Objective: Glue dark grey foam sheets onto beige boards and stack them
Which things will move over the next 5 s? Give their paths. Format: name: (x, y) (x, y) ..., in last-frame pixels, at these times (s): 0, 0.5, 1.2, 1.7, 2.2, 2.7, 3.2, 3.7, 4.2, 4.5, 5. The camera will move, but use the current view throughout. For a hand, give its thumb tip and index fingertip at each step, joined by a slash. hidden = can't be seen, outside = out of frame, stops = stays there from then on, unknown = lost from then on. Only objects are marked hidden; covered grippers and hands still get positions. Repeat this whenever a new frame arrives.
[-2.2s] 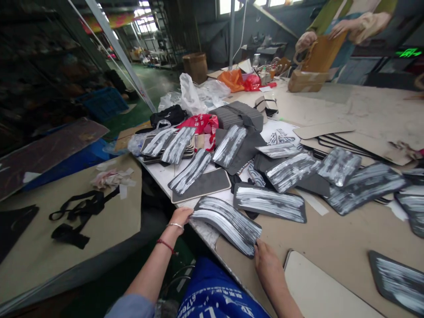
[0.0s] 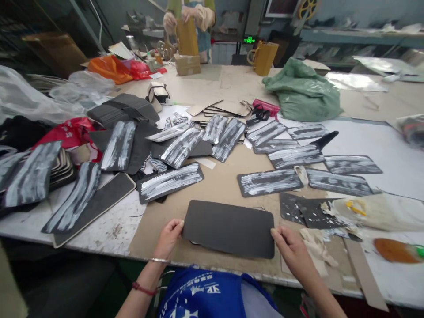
left hand: (186, 220)/(185, 226) (193, 226)/(193, 232) (192, 228)/(194, 233) (194, 228)/(194, 233) (195, 228)/(194, 232) (194, 228)/(194, 233) (192, 228)/(194, 233) (192, 228)/(193, 233) (192, 228)/(192, 231) (198, 225)/(199, 218) (218, 227)/(216, 210)
right hand: (273, 231)/(278, 244) (269, 226)/(270, 233) (267, 226)/(271, 232) (269, 226)/(270, 231) (268, 225)/(269, 230) (268, 224)/(269, 229) (267, 225)/(269, 231) (267, 225)/(269, 230) (265, 225)/(268, 229) (265, 226)/(267, 230) (241, 224)/(246, 213)

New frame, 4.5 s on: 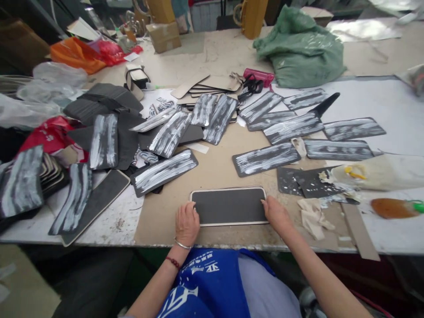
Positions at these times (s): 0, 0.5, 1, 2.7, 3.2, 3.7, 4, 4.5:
dark grey foam sheet: (229, 206) (229, 206) (234, 206) hidden (185, 212) (137, 219) stops
beige board: (229, 207) (229, 207) (229, 207) hidden (189, 212) (138, 219) stops
dark grey foam sheet: (165, 172) (165, 172) (165, 172) (165, 172) (165, 172) (165, 172) (163, 171) (145, 170)
left hand: (197, 210)/(197, 203) (218, 209)/(214, 193) unknown
right hand: (264, 202)/(266, 205) (239, 203)/(243, 192) (260, 203)/(265, 189) unknown

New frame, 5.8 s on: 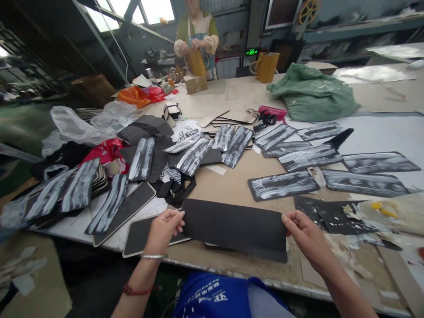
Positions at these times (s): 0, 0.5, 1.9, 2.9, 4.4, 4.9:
dark grey foam sheet: (234, 230) (241, 228) (235, 225) (237, 226) (240, 227) (242, 228)
left hand: (185, 213)/(181, 218) (204, 216)/(202, 222) (208, 217)/(205, 223) (207, 218)/(206, 223) (248, 238)/(242, 214) (239, 232)/(234, 212)
right hand: (282, 218)/(284, 224) (277, 217)/(278, 221) (258, 222)/(261, 213) (252, 231)/(261, 213) (252, 231)/(261, 212) (278, 231)/(280, 221)

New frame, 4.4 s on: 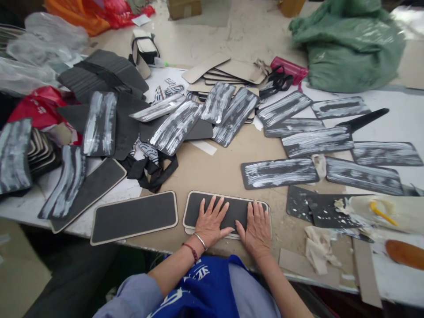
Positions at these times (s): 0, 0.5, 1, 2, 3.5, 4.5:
dark grey foam sheet: (225, 215) (227, 216) (227, 217) (228, 222) (203, 215) (184, 217)
beige board: (225, 216) (226, 220) (225, 222) (228, 226) (203, 218) (181, 220)
beige board: hidden hidden hidden hidden (239, 210) (230, 210)
left hand: (233, 229)/(229, 204) (224, 225)/(220, 203) (184, 205)/(189, 202) (190, 222)/(194, 210) (164, 217)/(164, 212) (147, 218)/(151, 213)
right hand: (238, 221)/(251, 204) (266, 224)/(269, 213) (267, 222)/(267, 216) (260, 212)/(257, 204) (221, 208)/(219, 203) (220, 218)/(226, 222)

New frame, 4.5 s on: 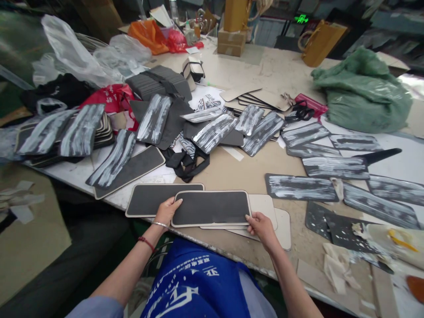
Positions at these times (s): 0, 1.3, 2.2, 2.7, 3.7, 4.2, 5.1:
dark grey foam sheet: (211, 208) (164, 196) (167, 197) (168, 197) (164, 198) stops
beige board: (211, 209) (164, 197) (167, 197) (168, 198) (164, 198) stops
dark grey foam sheet: (264, 133) (264, 133) (264, 133) (264, 133) (264, 133) (268, 135) (266, 186)
left hand: (184, 200)/(183, 199) (137, 192)/(135, 182) (159, 195)/(157, 182) (157, 196)/(157, 184) (152, 196)/(153, 182) unknown
right hand: (246, 215)/(249, 220) (191, 198)/(197, 192) (176, 193)/(186, 178) (148, 204)/(152, 184) (238, 166)/(237, 162) (252, 153)/(249, 153) (316, 197)/(326, 210)

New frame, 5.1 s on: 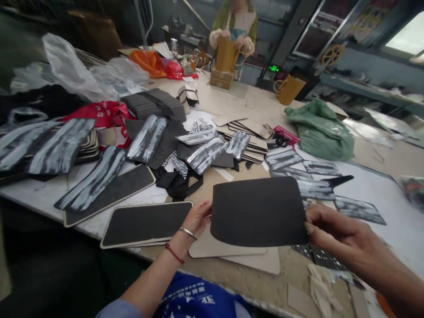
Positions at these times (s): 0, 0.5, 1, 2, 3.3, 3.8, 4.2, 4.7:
dark grey foam sheet: (258, 212) (229, 240) (242, 244) (245, 247) (245, 249) (244, 249) (246, 248) (252, 247)
left hand: (213, 204)/(213, 204) (198, 234)/(190, 243) (206, 236)/(199, 246) (212, 231)/(208, 238) (210, 233)/(208, 239) (210, 233)/(207, 238) (218, 237)/(223, 230) (224, 246)/(225, 227)
right hand: (302, 228)/(310, 238) (269, 247)/(268, 251) (279, 252)/(280, 259) (281, 268)/(283, 273) (278, 269)/(281, 276) (279, 269)/(277, 270) (279, 268)/(277, 268) (229, 251)/(237, 230)

